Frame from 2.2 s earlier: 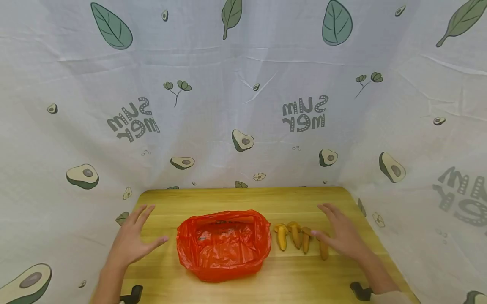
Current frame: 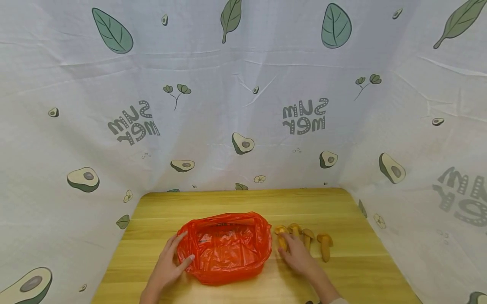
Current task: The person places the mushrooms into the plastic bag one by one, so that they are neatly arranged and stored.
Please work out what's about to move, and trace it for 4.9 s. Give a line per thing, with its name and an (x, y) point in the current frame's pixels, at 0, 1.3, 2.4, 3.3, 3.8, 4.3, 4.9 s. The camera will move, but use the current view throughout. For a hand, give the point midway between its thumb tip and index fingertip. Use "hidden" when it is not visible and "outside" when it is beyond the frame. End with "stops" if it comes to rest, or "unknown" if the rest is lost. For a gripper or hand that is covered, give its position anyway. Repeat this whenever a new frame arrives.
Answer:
bright yellow mushroom: (282, 237) (285, 233) (272, 217) (222, 253) (222, 253) (219, 252) (216, 246)
right hand: (288, 244) (292, 239) (276, 226) (250, 237) (233, 245) (229, 257) (224, 251)

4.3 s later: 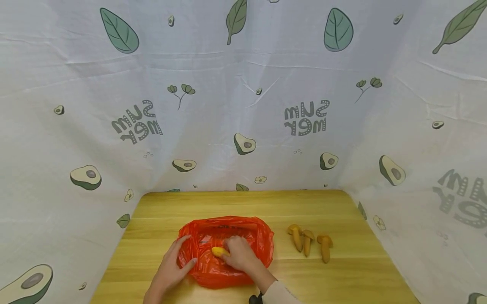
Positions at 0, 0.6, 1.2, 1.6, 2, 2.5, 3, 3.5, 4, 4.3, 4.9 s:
bright yellow mushroom: (221, 252) (218, 246) (214, 246) (211, 244) (209, 244) (207, 247) stops
right hand: (230, 257) (225, 250) (223, 252) (219, 251) (216, 248) (215, 254) (216, 255) (230, 246) (254, 232) (269, 228) (301, 229)

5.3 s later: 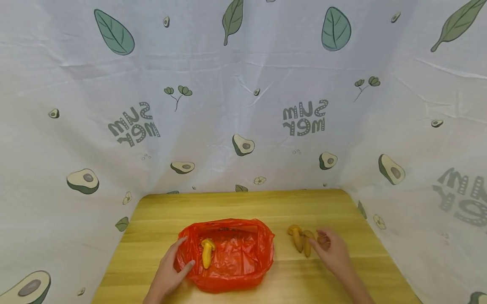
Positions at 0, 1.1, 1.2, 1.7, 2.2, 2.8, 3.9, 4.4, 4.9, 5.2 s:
large tan mushroom: (325, 243) (325, 243) (325, 243) (326, 247) (325, 248) (327, 246) (304, 231) (277, 224) (253, 230) (243, 233)
right hand: (322, 237) (338, 256) (338, 255) (335, 254) (336, 255) (337, 254) (313, 237) (286, 233) (260, 238) (252, 241)

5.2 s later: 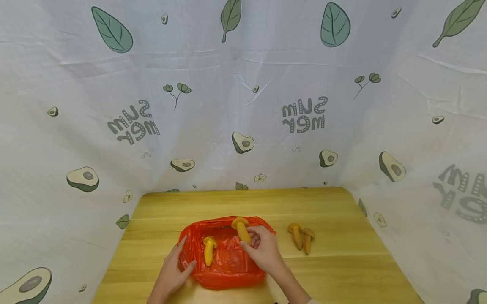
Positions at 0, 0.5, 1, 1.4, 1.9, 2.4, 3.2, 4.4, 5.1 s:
large tan mushroom: (242, 231) (235, 235) (228, 238) (224, 241) (224, 243) (221, 246) stops
right hand: (251, 239) (243, 243) (235, 245) (233, 249) (232, 251) (229, 253) (233, 250) (278, 232) (311, 233)

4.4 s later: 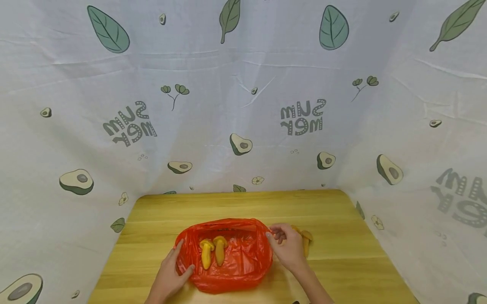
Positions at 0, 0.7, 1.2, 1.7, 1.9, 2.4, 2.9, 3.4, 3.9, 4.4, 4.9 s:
right hand: (277, 234) (310, 236) (320, 235) (327, 241) (328, 244) (320, 247) (315, 249) (314, 249) (317, 251) (322, 250) (321, 246)

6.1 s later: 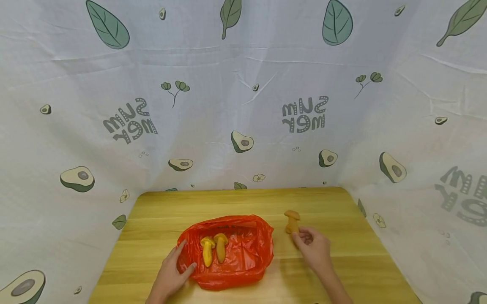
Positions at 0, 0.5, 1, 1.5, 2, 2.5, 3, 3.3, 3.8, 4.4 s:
slender tan mushroom: (293, 223) (278, 220) (257, 222) (240, 230) (238, 234) (236, 240) (233, 244) stops
right hand: (304, 234) (290, 233) (268, 234) (252, 242) (249, 244) (247, 249) (243, 254) (241, 257) (243, 253) (250, 241)

